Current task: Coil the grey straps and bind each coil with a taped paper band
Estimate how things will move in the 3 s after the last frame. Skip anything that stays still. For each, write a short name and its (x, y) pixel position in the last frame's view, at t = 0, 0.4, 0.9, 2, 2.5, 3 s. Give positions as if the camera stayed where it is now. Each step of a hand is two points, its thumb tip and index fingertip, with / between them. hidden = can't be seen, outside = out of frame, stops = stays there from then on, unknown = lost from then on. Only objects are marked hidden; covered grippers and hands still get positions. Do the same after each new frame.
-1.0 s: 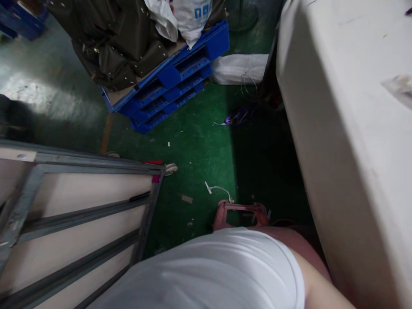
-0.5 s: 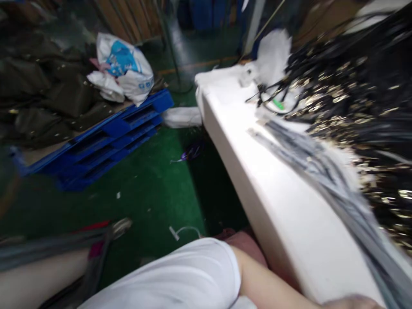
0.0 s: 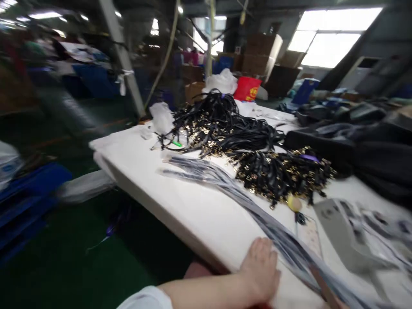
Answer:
grey strap in clear plastic sleeve: hidden hidden (289, 244) (236, 296) outside outside
paper band strip: (324, 287) (319, 287) (351, 301) (356, 266) hidden hidden
left hand: (284, 278)/(276, 256) (290, 259)/(288, 238) (275, 228)/(282, 226) unknown
right hand: (309, 285)/(313, 278) (325, 305)/(324, 302) outside (295, 268)/(283, 264) unknown

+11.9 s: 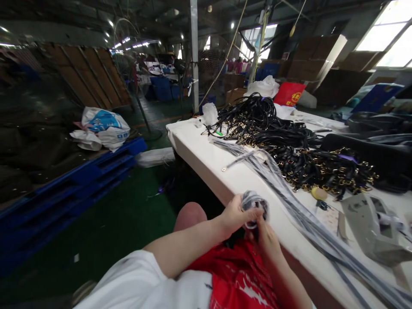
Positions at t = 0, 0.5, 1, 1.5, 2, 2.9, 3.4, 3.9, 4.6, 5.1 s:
grey strap in clear plastic sleeve: (254, 209) (241, 212) (246, 199) (250, 231) (254, 224) (255, 248) (242, 261) (242, 261) (244, 262) (247, 267)
paper band strip: (342, 226) (342, 226) (342, 226) (342, 226) (342, 226) (344, 223) (274, 258) (273, 262) (261, 257) (257, 248)
left hand: (257, 206)/(256, 205) (247, 193)/(244, 205) (248, 192)/(249, 193) (259, 228)/(262, 217) (255, 205)/(259, 205) (256, 235)/(254, 242) (250, 238)/(253, 245) (251, 239)/(253, 246) (254, 242)/(256, 248) (262, 252)/(258, 256)
right hand: (253, 220)/(244, 222) (275, 208)/(268, 213) (250, 205)/(243, 219) (254, 232)/(247, 228) (260, 225)/(249, 221) (350, 238)/(340, 232) (302, 259)/(304, 273) (293, 265)/(286, 271) (271, 262)/(267, 266) (261, 237)/(261, 258)

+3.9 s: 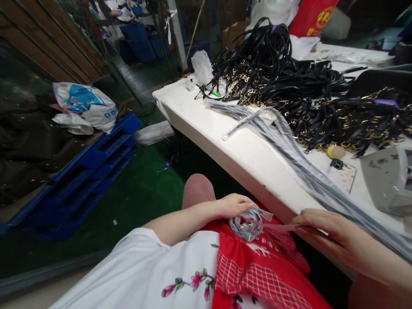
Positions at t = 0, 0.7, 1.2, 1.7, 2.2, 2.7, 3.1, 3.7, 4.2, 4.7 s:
grey strap in clear plastic sleeve: (247, 224) (248, 226) (252, 231) (251, 229) (245, 228) (247, 230) (252, 219) (269, 200) (270, 198) (270, 194)
paper band strip: (278, 227) (266, 224) (262, 215) (259, 209) (256, 203) (257, 209) (260, 194) (292, 184) (299, 187) (303, 187)
left hand: (255, 206)/(258, 210) (258, 209)/(260, 212) (267, 219)/(262, 221) (261, 210)/(257, 219) (262, 206)/(256, 214) (263, 207)/(258, 214) (263, 193)/(264, 195) (263, 196)/(263, 203) (269, 204)/(270, 201) (261, 206)/(268, 195)
right hand: (300, 232)/(291, 235) (276, 228)/(272, 230) (266, 205)/(265, 222) (261, 201)/(258, 204) (251, 212)/(247, 211) (267, 220)/(268, 229) (253, 205)/(253, 214) (277, 190)/(271, 193) (281, 188)/(278, 190) (283, 188)/(277, 188)

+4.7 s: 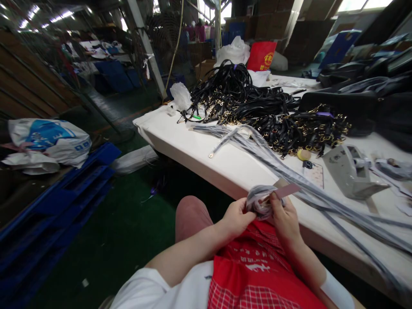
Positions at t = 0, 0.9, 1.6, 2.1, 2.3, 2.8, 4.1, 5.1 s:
grey strap in clear plastic sleeve: (262, 203) (260, 199) (261, 207) (261, 211) (258, 217) (261, 213) (260, 217) hidden
paper band strip: (286, 191) (288, 190) (279, 196) (282, 198) (262, 196) (268, 195) (263, 207) hidden
left hand: (257, 216)/(260, 204) (270, 217)/(263, 200) (255, 197)/(256, 190) (255, 190)/(258, 197) (264, 201)/(262, 203) (276, 214)/(270, 195) (261, 216)/(262, 219) unknown
right hand: (271, 194)/(266, 195) (271, 191)/(264, 189) (267, 198)/(263, 203) (267, 201)/(262, 208) (259, 207)/(252, 206) (262, 203)/(257, 201) (261, 208)/(264, 212) (365, 179)/(373, 179)

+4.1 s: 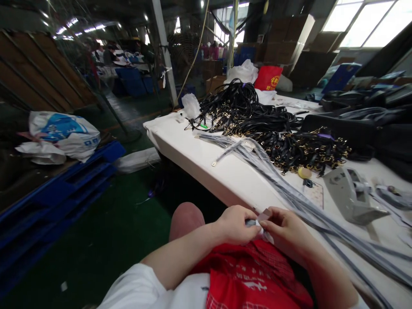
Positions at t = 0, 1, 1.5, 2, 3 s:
grey strap in clear plastic sleeve: (259, 230) hidden hidden (263, 219) (263, 210)
paper band strip: (262, 221) hidden hidden (262, 213) (264, 203)
right hand: (260, 221)/(263, 226) (366, 204)/(375, 205) (349, 193)/(346, 197) (349, 209)/(339, 217) (268, 208)/(272, 225)

